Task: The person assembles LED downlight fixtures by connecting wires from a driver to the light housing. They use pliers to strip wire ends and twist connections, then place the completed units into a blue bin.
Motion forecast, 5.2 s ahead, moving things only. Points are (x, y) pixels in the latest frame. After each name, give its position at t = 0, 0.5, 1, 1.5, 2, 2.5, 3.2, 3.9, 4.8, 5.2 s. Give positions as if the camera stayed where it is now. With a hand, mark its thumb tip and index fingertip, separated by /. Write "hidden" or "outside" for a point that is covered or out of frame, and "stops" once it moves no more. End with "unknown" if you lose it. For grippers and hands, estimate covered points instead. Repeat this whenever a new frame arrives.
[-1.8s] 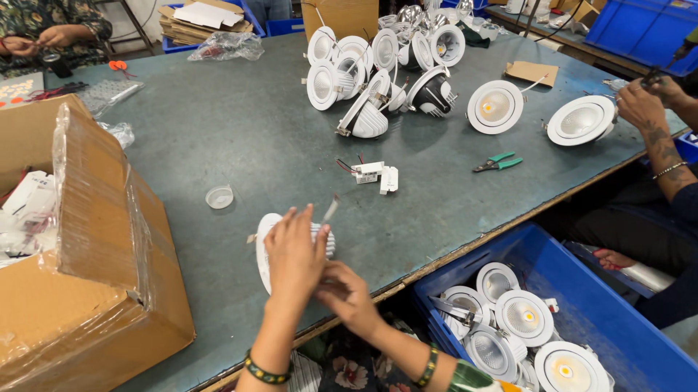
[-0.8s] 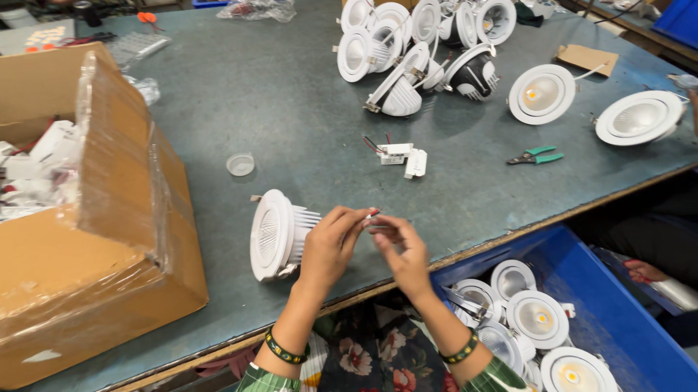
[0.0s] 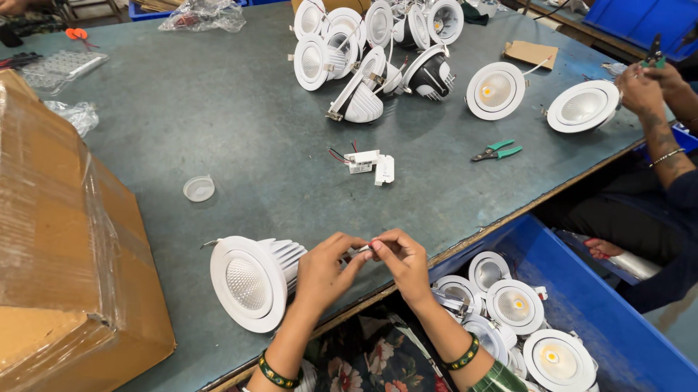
left hand: (367, 252)/(363, 244) (368, 258)/(364, 254) (358, 242)/(355, 238) (357, 245)/(354, 241) (349, 243)/(346, 243) (354, 247)/(351, 245) (359, 253)/(350, 250) (351, 248)/(346, 244) (341, 240)/(337, 237) (341, 240)/(335, 237)
right hand: (377, 244)/(374, 243) (378, 255)/(376, 254) (369, 243)/(369, 241) (366, 241)/(365, 240) (408, 227)/(409, 225) (352, 247)/(356, 234) (358, 251)/(360, 248) (371, 241)/(367, 236) (421, 204)/(420, 206) (395, 190)/(376, 176)

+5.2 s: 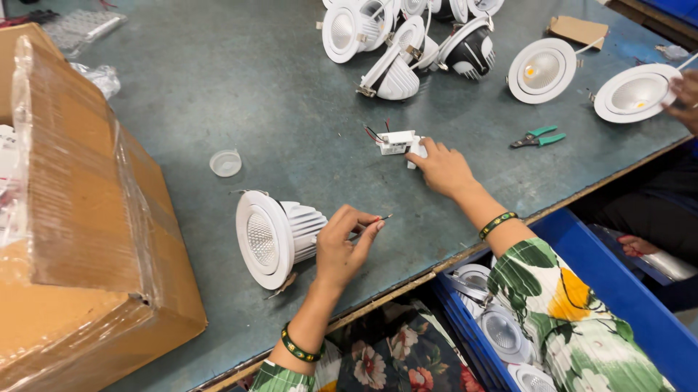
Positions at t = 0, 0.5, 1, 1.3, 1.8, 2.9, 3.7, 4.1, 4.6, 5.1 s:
white LED driver with red and black wires: (417, 152) (469, 161) (434, 193) (425, 199) (424, 205) (415, 212) (412, 213) stops
left hand: (380, 222)/(374, 218) (380, 219)/(374, 215) (381, 218)/(377, 209) (381, 220)/(378, 213) (388, 230)/(385, 223) (389, 237)/(386, 230) (389, 238)/(385, 231) (389, 238)/(386, 231) (389, 238)/(385, 232) (393, 242)/(389, 234)
right hand: (426, 170)/(407, 154) (467, 172)/(462, 161) (429, 200)/(425, 192) (418, 217)/(417, 193) (413, 224)/(416, 207) (410, 235)/(412, 210) stops

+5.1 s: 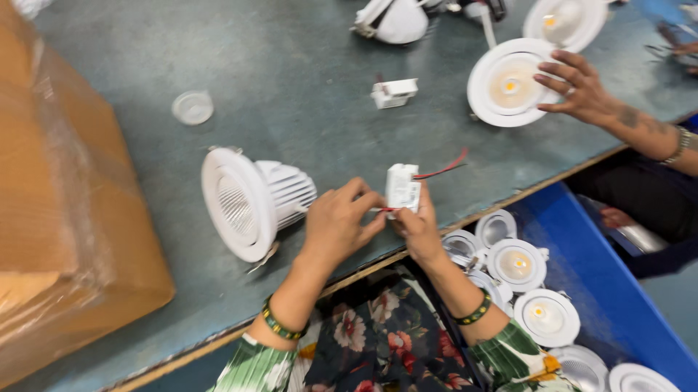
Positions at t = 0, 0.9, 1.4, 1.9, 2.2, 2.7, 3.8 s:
white LED driver with red and black wires: (404, 188) (391, 188) (396, 188) (395, 185) (394, 187) (392, 184) (385, 173)
left hand: (383, 215)/(379, 206) (374, 216)/(374, 204) (383, 211)/(380, 203) (376, 209)/(375, 202) (375, 210)/(373, 204) (374, 207)/(371, 201) (377, 203)/(375, 195)
right hand: (395, 209)/(401, 176) (387, 213)/(390, 174) (393, 210)/(394, 173) (389, 211)/(394, 171) (389, 211)/(392, 177) (385, 210)/(389, 178) (376, 196)/(379, 173)

